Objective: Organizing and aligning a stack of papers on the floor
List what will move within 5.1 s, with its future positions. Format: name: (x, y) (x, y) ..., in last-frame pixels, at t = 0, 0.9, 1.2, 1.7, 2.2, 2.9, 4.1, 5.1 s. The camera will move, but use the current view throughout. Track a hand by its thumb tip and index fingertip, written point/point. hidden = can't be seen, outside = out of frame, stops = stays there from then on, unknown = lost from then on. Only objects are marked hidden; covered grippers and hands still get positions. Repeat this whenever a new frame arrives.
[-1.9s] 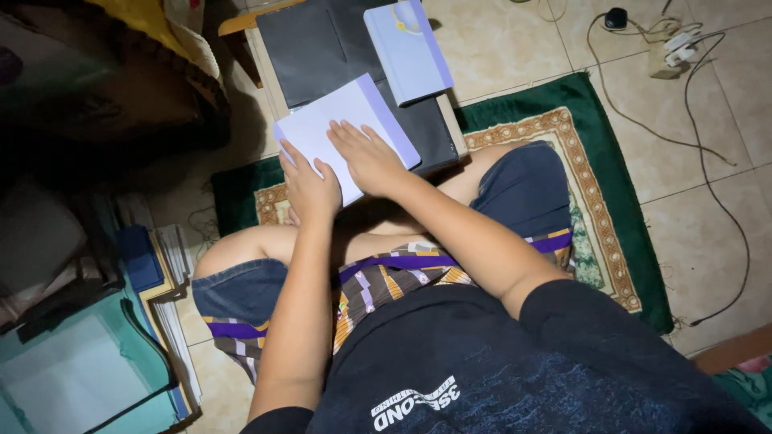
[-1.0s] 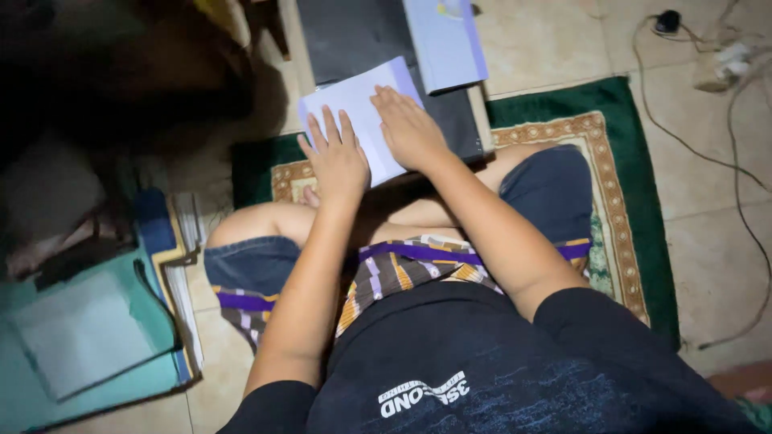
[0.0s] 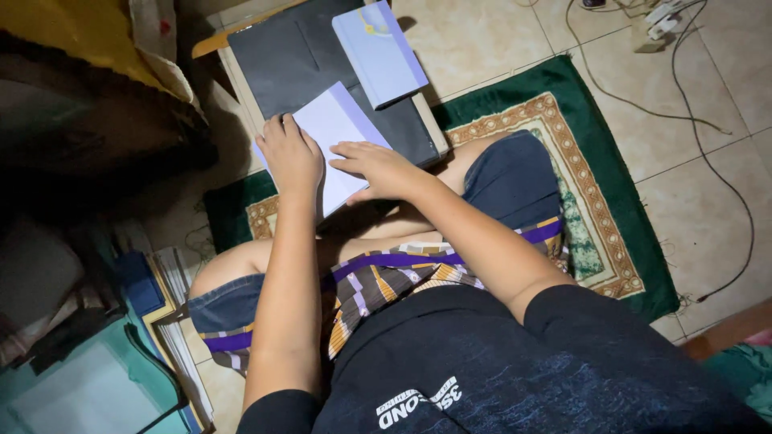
left hand: (302, 131)/(288, 115) (310, 162)/(291, 135) (311, 161)/(287, 135) (301, 163)/(277, 138) (301, 163)/(277, 137) (300, 163)/(275, 137) stops
right hand: (348, 204)/(331, 162) (338, 173)/(314, 152) (318, 150)/(288, 133) (325, 153)/(293, 135) (334, 164)/(304, 145) (321, 148)/(297, 128) (316, 145)/(294, 123) (334, 168)/(317, 146)

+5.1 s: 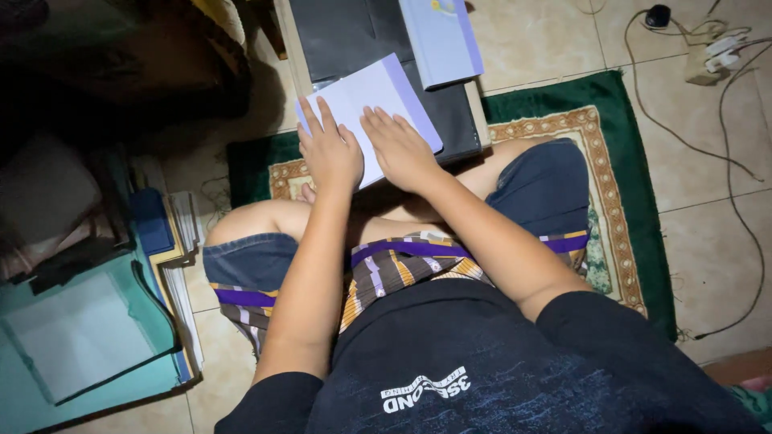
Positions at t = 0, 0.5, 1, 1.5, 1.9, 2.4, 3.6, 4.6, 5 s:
lavender folded card with gold motif: (442, 36) (435, 29) (424, 67) (369, 122) stops
left hand: (341, 129)/(318, 99) (341, 129)/(319, 100) (339, 123)/(322, 100) (338, 134)/(302, 105) (337, 132)/(307, 104) (345, 133)/(310, 104) (352, 132)/(328, 103) stops
right hand: (375, 143)/(362, 118) (427, 66)/(474, 28) (402, 111)/(397, 96) (394, 148)/(415, 114) (399, 185)/(405, 109) (400, 172)/(410, 102) (381, 149)/(357, 121) (381, 149)/(356, 126) (362, 116)/(340, 87)

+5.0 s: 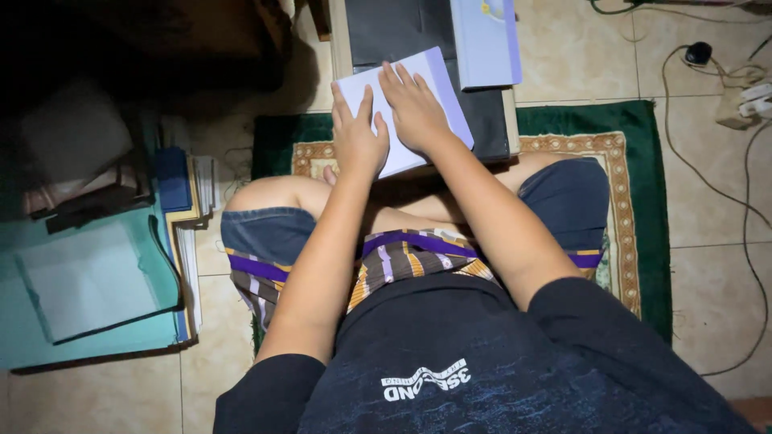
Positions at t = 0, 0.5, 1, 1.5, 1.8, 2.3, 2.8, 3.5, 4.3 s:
lavender folded card with gold motif: (404, 111) (401, 89) (396, 101) (402, 109) (400, 111) (403, 111) stops
left hand: (378, 117)/(370, 86) (368, 92)/(362, 63) (383, 97)/(378, 76) (398, 98)/(386, 64) (405, 117)/(396, 86) (391, 117)/(385, 85) (393, 118)/(386, 85) (390, 118)/(381, 85) (405, 106)/(381, 75)
right hand: (397, 104)/(380, 73) (430, 120)/(431, 88) (430, 129)/(430, 99) (437, 134)/(434, 105) (436, 134)/(436, 103) (407, 125)/(393, 100) (403, 121)/(393, 91) (408, 134)/(397, 106) (422, 129)/(421, 98)

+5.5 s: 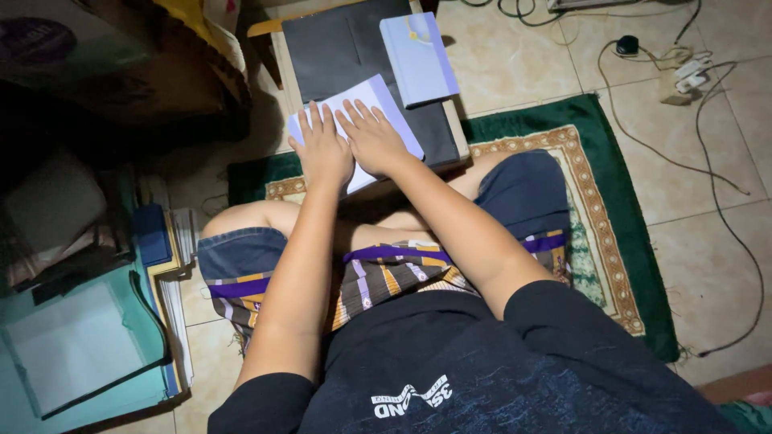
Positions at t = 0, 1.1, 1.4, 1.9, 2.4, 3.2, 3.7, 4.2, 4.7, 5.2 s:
left hand: (337, 135)/(327, 108) (338, 135)/(326, 107) (345, 136)/(329, 108) (348, 130)/(338, 102) (353, 133)/(340, 106) (341, 141)/(326, 115) stops
right hand: (350, 139)/(336, 114) (350, 136)/(337, 112) (366, 135)/(354, 113) (365, 134)/(354, 113) (364, 137)/(355, 112) (351, 139)/(338, 113) (366, 155)/(339, 134) (367, 158)/(342, 137) (359, 146)/(345, 125) (364, 154)/(348, 133)

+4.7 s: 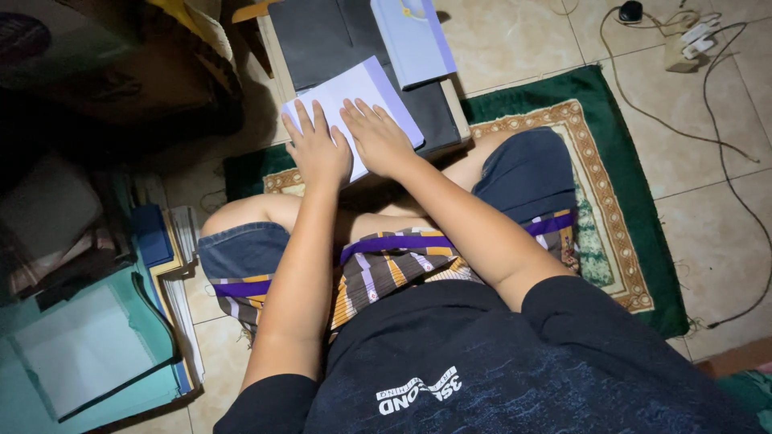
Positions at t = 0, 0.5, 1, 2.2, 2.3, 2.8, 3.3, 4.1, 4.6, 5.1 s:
left hand: (336, 131)/(316, 104) (338, 131)/(316, 103) (340, 130)/(318, 103) (337, 129)/(320, 103) (336, 129)/(320, 103) (345, 122)/(335, 94) (329, 133)/(313, 104) (330, 131)/(314, 105) (326, 130)/(304, 106) (325, 129)/(303, 105)
right hand: (355, 133)/(339, 112) (360, 141)/(343, 120) (363, 146)/(346, 122) (349, 129)/(333, 104) (344, 121)/(328, 96) (356, 125)/(343, 98) (360, 147)/(343, 120) (343, 127)/(330, 102) (379, 139)/(383, 108) (379, 137)/(383, 107)

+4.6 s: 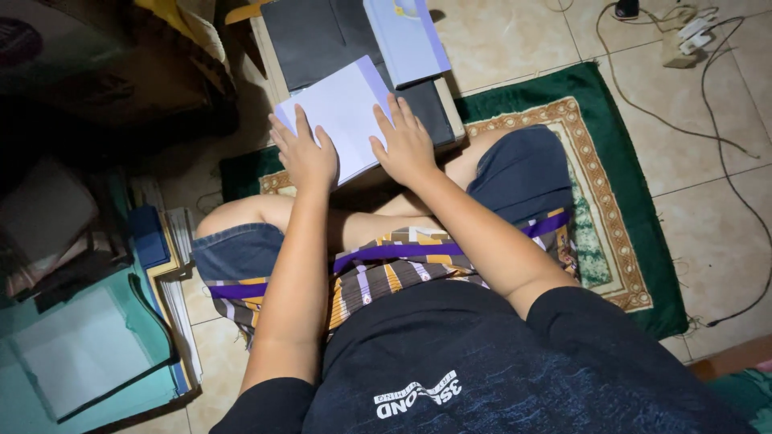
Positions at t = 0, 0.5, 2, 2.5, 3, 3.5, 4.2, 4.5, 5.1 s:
lavender folded card with gold motif: (407, 37) (407, 37) (407, 37) (407, 37) (407, 37) (400, 39) (333, 125) (337, 121) (339, 120)
left hand: (320, 131)/(297, 107) (318, 130)/(296, 107) (322, 131)/(300, 107) (320, 129)/(298, 105) (317, 130)/(291, 107) (315, 130)/(289, 107) (311, 142)/(276, 113) (305, 144)/(278, 112) (328, 132)/(306, 109)
right hand: (372, 139)/(376, 108) (372, 138)/(376, 108) (350, 147)/(326, 126) (328, 126)/(315, 109) (369, 131)/(353, 119) (394, 67)/(434, 19) (361, 168)/(367, 116) (379, 163)/(383, 107) (372, 141)/(377, 113)

